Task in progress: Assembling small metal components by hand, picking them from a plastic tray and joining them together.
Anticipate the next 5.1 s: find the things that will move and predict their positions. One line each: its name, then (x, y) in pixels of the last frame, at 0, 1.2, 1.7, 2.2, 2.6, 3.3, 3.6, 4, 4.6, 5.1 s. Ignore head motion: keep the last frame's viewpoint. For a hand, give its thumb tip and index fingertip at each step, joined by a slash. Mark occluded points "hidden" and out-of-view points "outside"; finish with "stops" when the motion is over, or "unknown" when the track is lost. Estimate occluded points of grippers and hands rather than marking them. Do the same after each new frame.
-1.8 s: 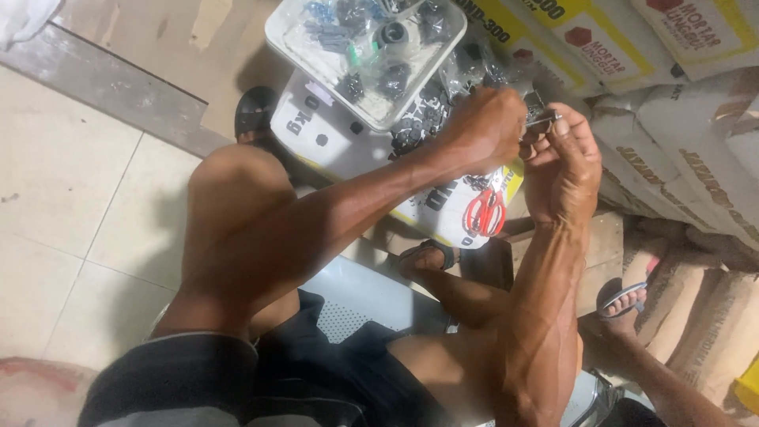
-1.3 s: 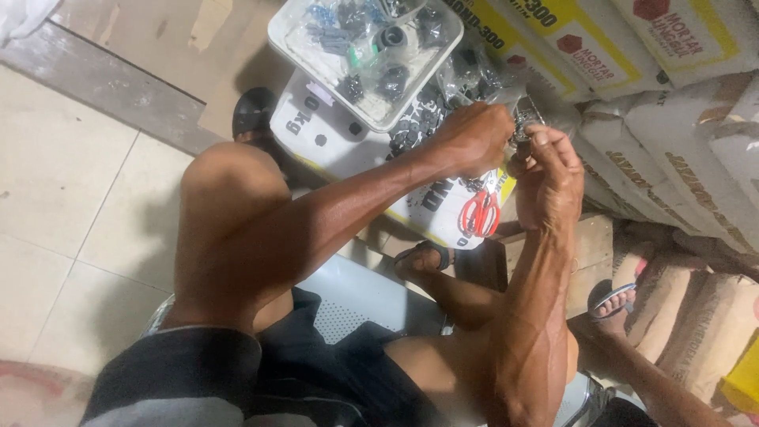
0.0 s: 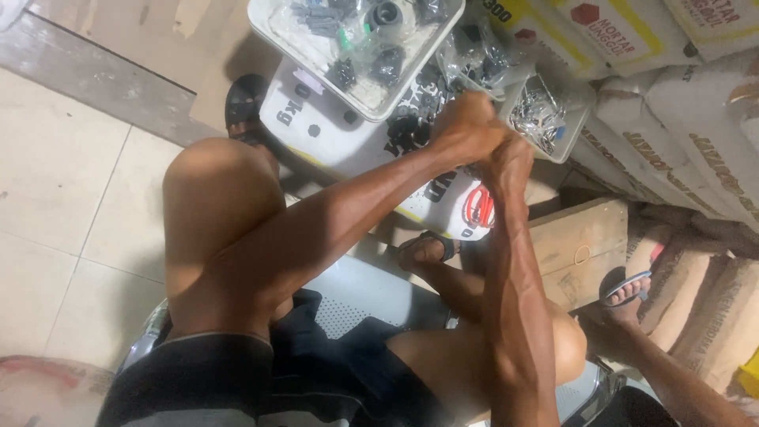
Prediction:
metal nail: hidden (548, 117) (517, 124) (502, 133) hidden hidden hidden hidden hidden hidden
metal nail: hidden hidden hidden hidden hidden hidden (496, 149) (527, 128) (504, 123) (507, 121)
left hand: (497, 126)/(489, 132) (518, 113)/(512, 129) (501, 129)/(498, 136) (489, 116)/(493, 109) (439, 147)/(438, 136) (455, 127)/(453, 112) (467, 127)/(464, 111) (507, 132)/(513, 136) (490, 125)/(493, 135) (503, 114)/(501, 119)
right hand: (481, 151)/(485, 143) (559, 119)/(560, 111) (518, 137)/(513, 126) (498, 131)/(501, 142) (479, 144)/(479, 137) (484, 153)/(487, 154) (489, 152)/(486, 149) (542, 122)/(540, 112) (514, 123)/(514, 120) (508, 129)/(513, 124)

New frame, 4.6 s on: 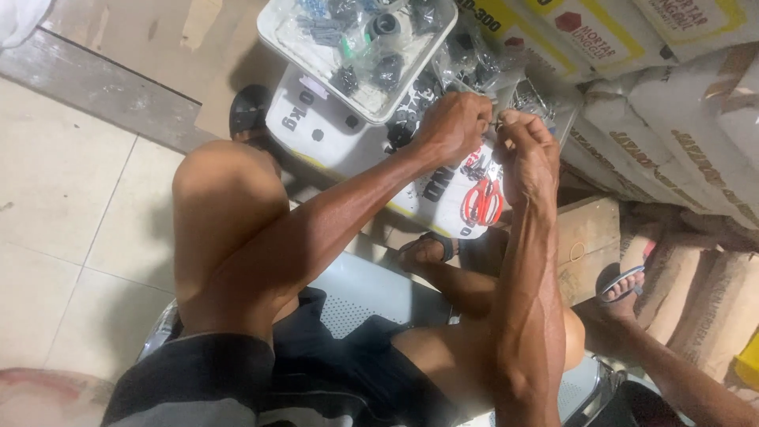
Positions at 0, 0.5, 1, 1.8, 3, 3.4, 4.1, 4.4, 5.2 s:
metal nail: hidden hidden hidden hidden hidden (532, 124) (507, 115) (519, 119) hidden
left hand: (482, 124)/(485, 133) (494, 113)/(492, 117) (474, 136)/(476, 140) (479, 59)/(488, 58) (526, 102)/(524, 116) (505, 124)/(507, 136) (488, 131)/(494, 143) (495, 109)/(497, 126) (436, 124)/(436, 122)
right hand: (505, 118)/(504, 116) (500, 124)/(504, 119) (552, 128)/(555, 123) (484, 138)/(479, 141) (495, 140)/(481, 148) (544, 127)/(545, 130) (509, 121)/(514, 128) (521, 119)/(528, 123) (504, 132)/(501, 136)

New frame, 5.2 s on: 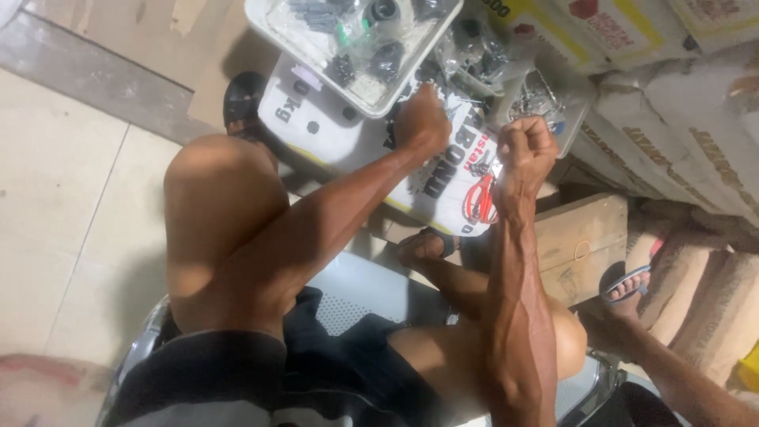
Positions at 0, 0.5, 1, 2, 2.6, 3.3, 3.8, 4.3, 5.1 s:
metal nail: hidden hidden hidden (516, 132) (503, 124) (505, 119) (503, 115) hidden hidden
left hand: (438, 117)/(438, 115) (421, 121)/(423, 124) (443, 122)/(446, 132) (495, 123)/(510, 131) (486, 117)/(491, 128) (500, 109)/(501, 118) (498, 111)/(500, 122) (445, 135)/(442, 131) (456, 130)/(458, 120)
right hand: (510, 127)/(507, 130) (472, 145)/(464, 140) (485, 170)/(490, 167) (519, 131)/(517, 131) (515, 127)/(511, 129) (507, 115)/(511, 125) (506, 119)/(511, 125) (467, 132)/(467, 126) (475, 154)/(475, 149)

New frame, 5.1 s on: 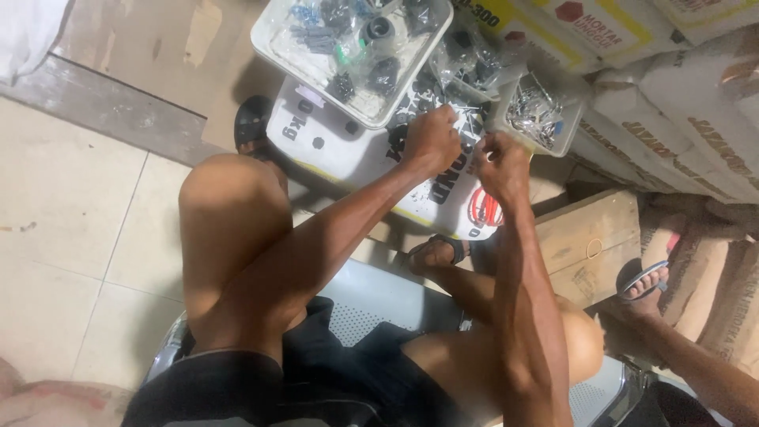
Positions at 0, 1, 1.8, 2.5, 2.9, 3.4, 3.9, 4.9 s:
metal nail: hidden hidden hidden hidden hidden (510, 136) (527, 109) (513, 128)
left hand: (452, 135)/(455, 125) (490, 126)/(489, 143) (469, 92)/(476, 97) (507, 111)/(508, 105) (478, 131)/(481, 129) (469, 153)/(468, 137) (500, 121)/(507, 128) (491, 129)/(494, 135)
right hand: (474, 157)/(474, 152) (507, 119)/(505, 121) (532, 122)/(532, 124) (500, 135)/(492, 140) (485, 160)/(485, 167) (509, 144)/(513, 132) (533, 115)/(535, 99) (528, 128)/(522, 124)

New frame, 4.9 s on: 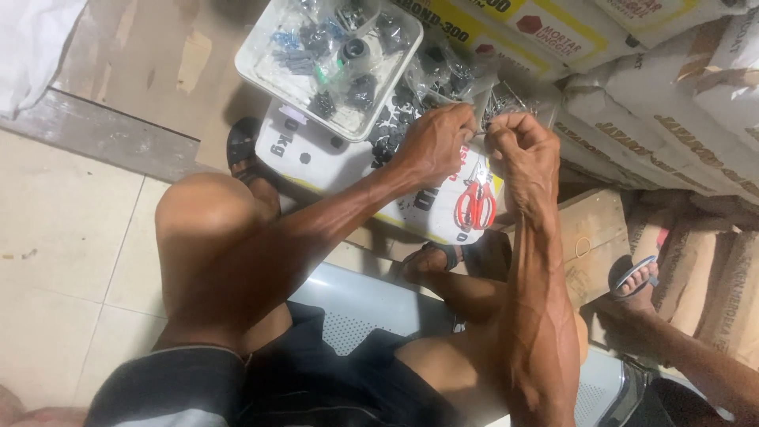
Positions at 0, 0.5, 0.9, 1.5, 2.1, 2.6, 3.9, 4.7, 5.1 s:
metal nail: (483, 130) (487, 127) (499, 112) (471, 136) hidden hidden hidden hidden hidden
metal nail: hidden hidden hidden hidden hidden hidden (507, 117) (489, 121) hidden
left hand: (463, 133)/(467, 139) (467, 123)/(480, 133) (485, 109)/(478, 106) (460, 126)/(461, 122) (413, 154)/(414, 159) (449, 137)/(459, 138) (488, 137)/(491, 153) (483, 121)/(477, 123) (442, 121)/(443, 117)
right hand: (496, 130)/(490, 126) (485, 132)/(489, 127) (506, 116)/(505, 116) (490, 136)/(478, 143) (442, 158)/(441, 152) (487, 175)/(488, 174) (516, 118)/(507, 115) (489, 130)/(490, 121) (500, 138)/(503, 132)

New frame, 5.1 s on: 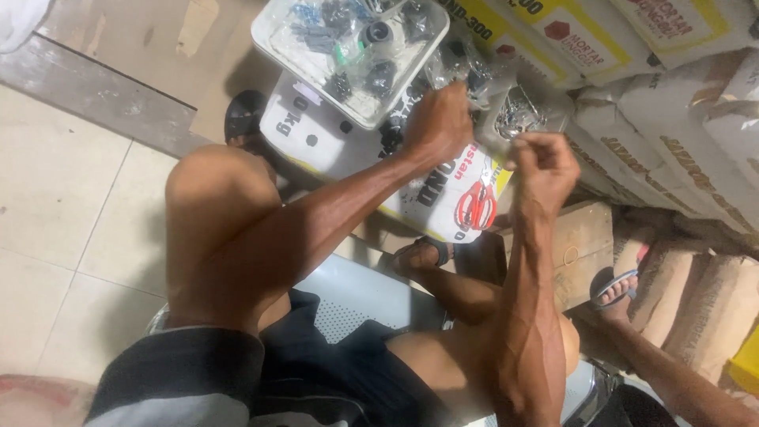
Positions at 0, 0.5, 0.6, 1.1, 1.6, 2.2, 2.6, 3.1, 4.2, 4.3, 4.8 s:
metal nail: hidden hidden hidden hidden (517, 158) (511, 127) (499, 130) (486, 132) (483, 140) hidden hidden
left hand: (463, 117)/(463, 113) (423, 143)/(421, 140) (424, 142)/(422, 141) (419, 150)/(424, 143) (416, 143)/(417, 148) (499, 109)/(503, 98) (488, 108)/(494, 108) (469, 115)/(482, 119) (478, 136)/(486, 145) (461, 141)/(463, 144) (423, 162)/(423, 164)
right hand: (519, 141)/(523, 135) (457, 172)/(463, 178) (461, 158)/(460, 151) (460, 156)/(454, 154) (523, 168)/(524, 158) (519, 144)/(520, 130) (511, 145)/(510, 134) (495, 154)/(489, 142) (482, 149)/(486, 147) (466, 158)/(469, 155) (461, 182)/(462, 170)

